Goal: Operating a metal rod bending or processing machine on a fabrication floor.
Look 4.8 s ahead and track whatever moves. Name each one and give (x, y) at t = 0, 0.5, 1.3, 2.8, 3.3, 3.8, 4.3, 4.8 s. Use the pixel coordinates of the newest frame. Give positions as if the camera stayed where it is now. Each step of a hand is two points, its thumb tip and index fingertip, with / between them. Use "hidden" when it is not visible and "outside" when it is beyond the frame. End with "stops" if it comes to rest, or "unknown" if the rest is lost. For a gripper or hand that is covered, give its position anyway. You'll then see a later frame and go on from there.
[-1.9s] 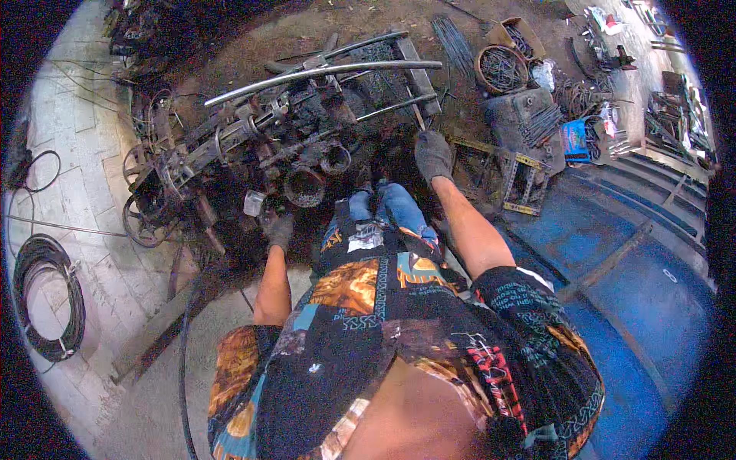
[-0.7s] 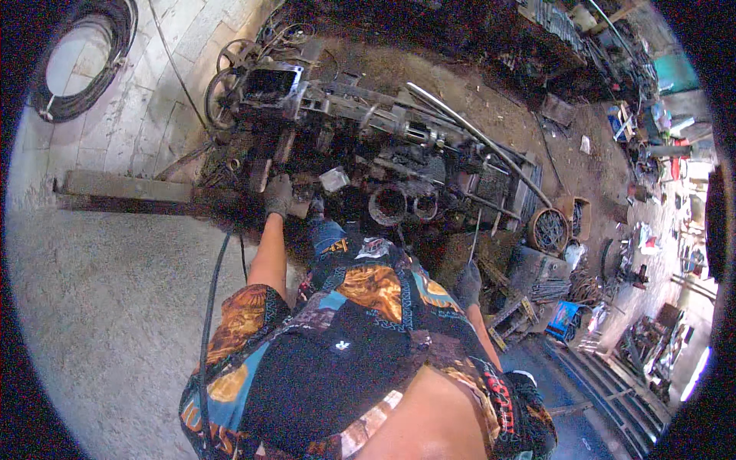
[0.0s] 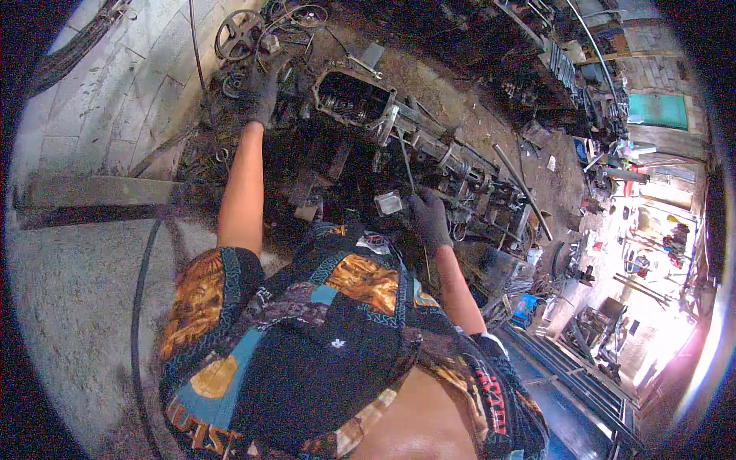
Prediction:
thin short metal rod: (406, 162) (365, 109) (382, 110) (400, 122) (407, 123) (400, 131) (408, 126) (416, 122)
large spoked machine flywheel: (269, 80) (289, 75) (288, 71) (286, 90) (292, 90) (290, 94) (295, 89) (291, 83)
left hand: (275, 71)/(260, 63) (298, 67)/(292, 58) (293, 65)/(294, 55) (286, 99)/(272, 90) (302, 75)/(299, 67) (289, 123)/(281, 104) (309, 71)/(306, 55) (304, 75)/(301, 68)
right hand: (412, 199)/(413, 188) (369, 131)/(368, 114) (388, 146)/(390, 137) (410, 117)/(414, 106) (423, 127)/(425, 124) (415, 147)/(416, 142) (422, 125)/(416, 108) (421, 129)/(422, 112)

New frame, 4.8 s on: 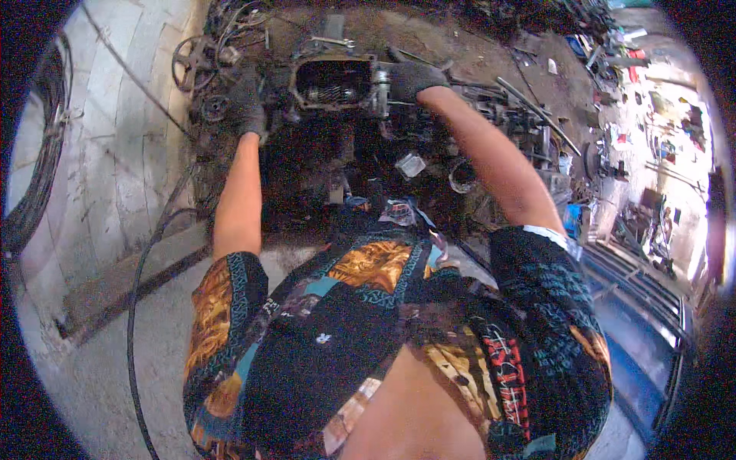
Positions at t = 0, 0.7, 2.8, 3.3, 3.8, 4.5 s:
long curved steel pipe: (543, 114) (543, 114) (524, 104) (524, 103) (523, 100) (530, 108)
thin short metal rod: (382, 80) (520, 190) (523, 183) stops
large spoked machine flywheel: (246, 95) (273, 106) stops
left hand: (254, 83)/(248, 77) (338, 110)/(312, 93) (387, 185)/(382, 172) (401, 182)/(389, 171) (389, 172)/(372, 169) (407, 168)/(384, 166)
right hand: (392, 85)/(386, 67) (502, 211)/(503, 207) (521, 106)/(520, 95) (522, 95)/(518, 94) (520, 97)/(516, 94) (528, 102)/(524, 99)

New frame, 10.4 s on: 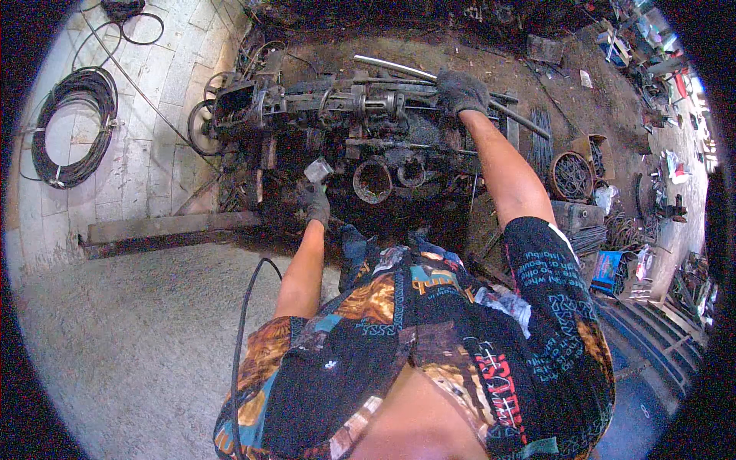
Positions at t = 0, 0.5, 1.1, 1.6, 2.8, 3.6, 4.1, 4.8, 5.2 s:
left hand: (317, 181)/(301, 180) (319, 181)/(299, 180) (318, 179)/(299, 181) (319, 181)/(299, 179) (319, 177)/(309, 178) (325, 180)/(318, 176) (323, 179)/(321, 178) (327, 181)/(311, 174) (327, 182)/(311, 175)
right hand: (442, 72)/(448, 83) (443, 77)/(449, 84) (443, 73)/(450, 84) (444, 76)/(450, 83) (445, 80)/(450, 83) (454, 85)/(458, 81) (455, 83)/(459, 84) (455, 79)/(459, 85) (455, 87)/(461, 84)

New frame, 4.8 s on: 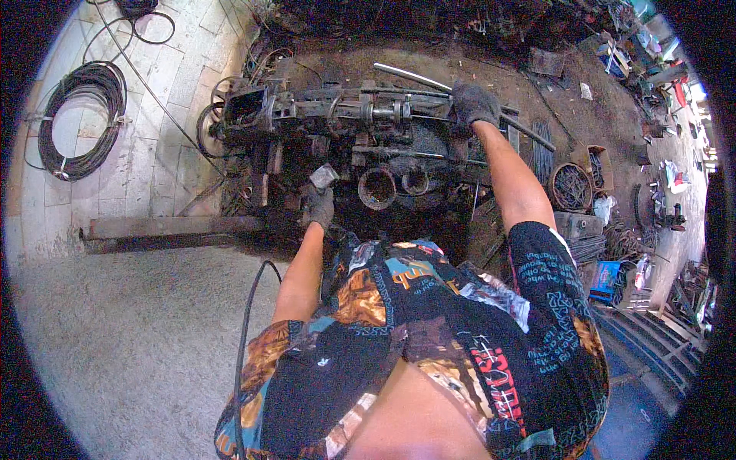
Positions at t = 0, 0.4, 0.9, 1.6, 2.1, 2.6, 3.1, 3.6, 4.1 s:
long curved steel pipe: (470, 98) (471, 99) (471, 99) (472, 99) (474, 100) (475, 99) (475, 100) (477, 100) (497, 115)
left hand: (329, 187)/(314, 179) (330, 188)/(314, 181) (330, 190)/(310, 183) (330, 192)/(318, 186) (329, 193)/(316, 186) (329, 192)/(314, 185) (330, 193)/(311, 187) (332, 203)/(313, 193) (332, 208)/(321, 199)
right hand: (456, 90)/(460, 95) (457, 98)/(462, 95) (458, 95)/(462, 96) (459, 96)/(461, 95) (461, 100)/(462, 95) (461, 102)/(463, 98) (463, 103)/(464, 96) (464, 104)/(466, 99) (470, 102)/(478, 101)

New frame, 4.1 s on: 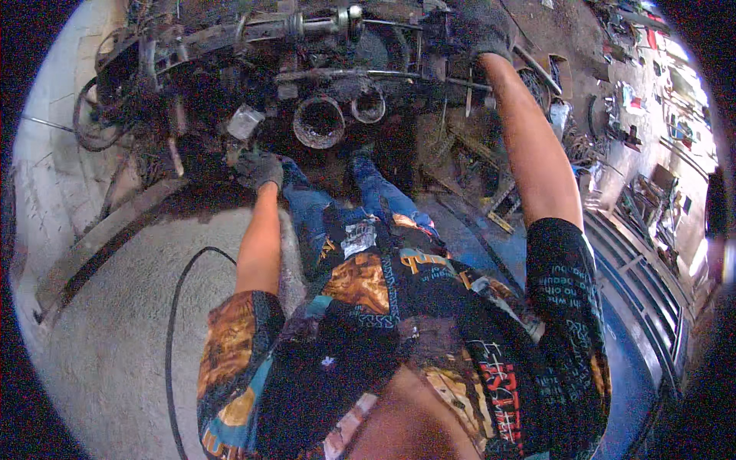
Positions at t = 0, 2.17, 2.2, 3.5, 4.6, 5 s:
long curved steel pipe: (495, 32) (442, 29) (439, 28) (441, 32) (446, 37) (434, 38)
left hand: (265, 148)/(249, 140) outside outside outside outside/(304, 18) (332, 91)/(326, 88)
right hand: (459, 11)/(467, 10) (500, 88)/(504, 88) (500, 89)/(504, 88) (500, 99)/(501, 101) (513, 38)/(512, 43) outside

